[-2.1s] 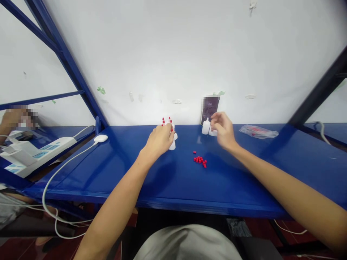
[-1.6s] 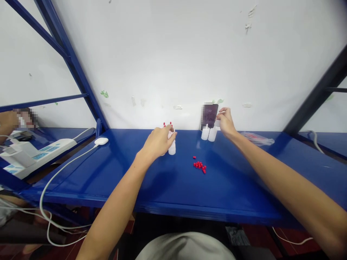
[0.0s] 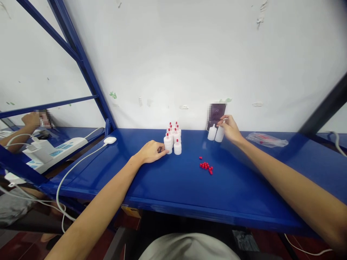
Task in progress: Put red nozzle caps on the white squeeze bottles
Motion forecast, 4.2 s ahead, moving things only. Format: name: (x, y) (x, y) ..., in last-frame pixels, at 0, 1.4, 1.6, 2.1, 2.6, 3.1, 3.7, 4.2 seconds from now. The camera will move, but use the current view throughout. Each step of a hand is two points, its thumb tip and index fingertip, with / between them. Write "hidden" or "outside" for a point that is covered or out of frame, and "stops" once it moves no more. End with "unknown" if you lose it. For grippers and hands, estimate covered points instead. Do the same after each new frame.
stack of white nozzle tops: (220, 134) (209, 145) (208, 147) (206, 151) (208, 150) (215, 143) (212, 147) (212, 147)
red nozzle cap: (201, 157) (199, 157) (197, 150) (199, 151) (186, 142) (174, 133) (177, 135) (176, 135)
left hand: (169, 152)/(163, 155) (201, 157)/(202, 157) (199, 153)/(201, 151) (201, 152)/(202, 151) (202, 152)/(205, 151) (176, 137)/(176, 137) (179, 140)/(177, 136) (199, 161)/(203, 163)
right hand: (220, 125)/(222, 119) (206, 145)/(203, 143) (205, 149)/(201, 148) (201, 152)/(204, 154) (198, 149)/(205, 157) (201, 143)/(212, 146) (209, 136)/(207, 145) (207, 136)/(204, 143)

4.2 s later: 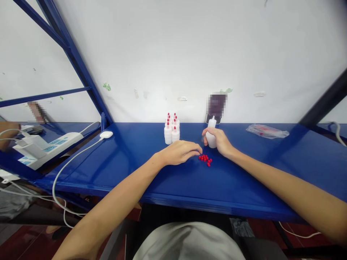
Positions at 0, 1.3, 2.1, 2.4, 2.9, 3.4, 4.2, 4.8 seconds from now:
stack of white nozzle tops: (211, 139) (203, 144) hidden hidden (212, 137) (209, 141) (206, 141) hidden
white nozzle top: hidden hidden (197, 143) (196, 141) (168, 124) (169, 128) stops
red nozzle cap: (201, 157) (196, 136) hidden hidden (168, 119) (167, 123) stops
red nozzle cap: hidden hidden hidden hidden hidden hidden (201, 157) (196, 142)
left hand: (198, 154)/(202, 156) (197, 139)/(197, 137) (199, 147)/(201, 144) (199, 143)/(200, 141) (172, 121)/(170, 120) (176, 126)/(176, 123) (202, 159)/(199, 157) (199, 144)/(202, 142)
right hand: (206, 128)/(203, 135) (200, 136)/(201, 146) (195, 141)/(198, 149) (196, 139)/(198, 146) (199, 138)/(205, 139) (205, 130)/(202, 139) (203, 130)/(203, 141) (198, 139)/(201, 150)

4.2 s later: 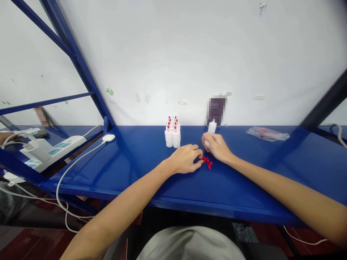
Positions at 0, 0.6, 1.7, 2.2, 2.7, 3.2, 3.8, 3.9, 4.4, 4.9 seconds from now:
stack of white nozzle tops: (207, 144) hidden (211, 142) (214, 143) (205, 144) (206, 148) (213, 143) (214, 142) (220, 138) (220, 137)
white nozzle top: hidden (198, 146) (170, 154) (169, 150) stops
white nozzle top: hidden hidden hidden hidden hidden hidden (198, 148) (192, 147) (167, 144) (170, 145)
red nozzle cap: (202, 160) (197, 145) (170, 148) (169, 146) (168, 145) (168, 145) (168, 145) (168, 145) hidden hidden
red nozzle cap: hidden hidden hidden hidden (203, 158) (200, 143) (181, 142) (179, 141) (167, 140) (167, 141)
left hand: (203, 162)/(200, 160) (200, 147)/(203, 145) (170, 152)/(171, 151) (174, 146)/(165, 147) (201, 160)/(204, 158) (200, 147)/(201, 145) (203, 151)/(204, 150) (199, 149)/(200, 147) (167, 143)/(166, 143) (180, 142)/(178, 143)
right hand: (203, 133)/(204, 144) (199, 142)/(202, 153) (196, 143)/(203, 144) (210, 135)/(208, 140) (202, 137)/(200, 144) (201, 141)/(204, 151) (198, 145)/(197, 149) (198, 144)/(196, 146) (207, 135)/(210, 137) (218, 129)/(214, 129)

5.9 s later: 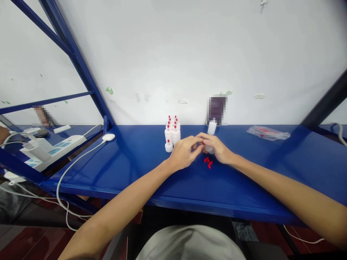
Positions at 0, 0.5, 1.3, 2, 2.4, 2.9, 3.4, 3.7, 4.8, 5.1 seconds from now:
stack of white nozzle tops: (212, 128) (212, 128) (212, 128) (210, 132) (213, 135) (209, 139) (202, 142) (203, 143) (210, 138) (212, 139)
white nozzle top: (208, 147) (200, 146) (167, 140) (169, 142) stops
red nozzle cap: hidden hidden hidden (206, 160) (202, 155) (197, 142) (195, 139) (195, 140) (167, 129) (167, 134)
left hand: (203, 146)/(204, 144) (200, 148)/(201, 146) (169, 136)/(165, 137) (207, 163)/(205, 156) (204, 157)/(203, 157) (197, 145)/(198, 145) (194, 141)/(196, 138) (196, 142)/(198, 140) (171, 130)/(168, 132) (171, 135)/(166, 139)
right hand: (202, 140)/(197, 145) (200, 145)/(197, 146) (215, 110)/(217, 103) (210, 123)/(206, 124) (210, 124)/(206, 126) (202, 134)/(201, 140) (192, 142)/(197, 147) (196, 142)/(198, 148) (195, 140)/(206, 141) (203, 136)/(208, 139)

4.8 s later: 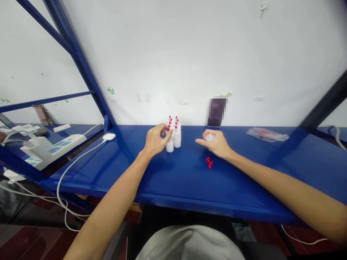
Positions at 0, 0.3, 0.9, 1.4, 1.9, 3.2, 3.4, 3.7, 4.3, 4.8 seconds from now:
stack of white nozzle tops: (210, 138) (213, 139) (207, 141) (205, 140) (202, 146) hidden hidden hidden (202, 143) (203, 145)
red nozzle cap: hidden hidden hidden (208, 157) (196, 140) (167, 129) stops
left hand: (172, 130)/(168, 132) (171, 135)/(166, 139) (191, 149)/(190, 148) (205, 158)/(205, 158) (197, 142)/(198, 140) (169, 130)/(168, 132) (170, 131)/(169, 132) (174, 134)/(173, 131) (205, 160)/(209, 161) (206, 166)/(210, 165)
right hand: (195, 141)/(205, 141) (203, 136)/(208, 140) (205, 131)/(202, 138) (202, 131)/(197, 132) (197, 138)/(201, 149) (199, 134)/(204, 144) (199, 134)/(203, 144) (200, 134)/(204, 145) (198, 134)/(197, 142) (198, 135)/(200, 144)

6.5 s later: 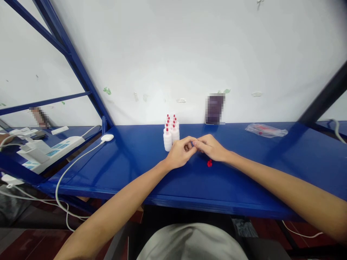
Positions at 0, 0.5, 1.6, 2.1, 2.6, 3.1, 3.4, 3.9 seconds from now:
white nozzle top: (194, 144) (180, 146) (178, 148) stops
white nozzle top: hidden (207, 138) (202, 139) (203, 144) (201, 147) (181, 142) (179, 144) (179, 146)
red nozzle cap: (192, 144) (182, 143) (177, 142) hidden hidden hidden hidden hidden
red nozzle cap: hidden hidden (210, 162) (198, 138) (188, 137) (180, 137) (179, 138) (177, 141)
left hand: (197, 147)/(199, 145) (184, 144)/(181, 144) (211, 161)/(209, 162) (196, 139)/(198, 138) (200, 149)/(202, 147) (181, 139)/(179, 136) (177, 139)/(174, 140) (178, 140)/(174, 139)
right hand: (192, 142)/(202, 152) (195, 138)/(197, 142) (199, 132)/(198, 140) (199, 134)/(200, 147) (196, 144)/(197, 150) (195, 140)/(194, 144) stops

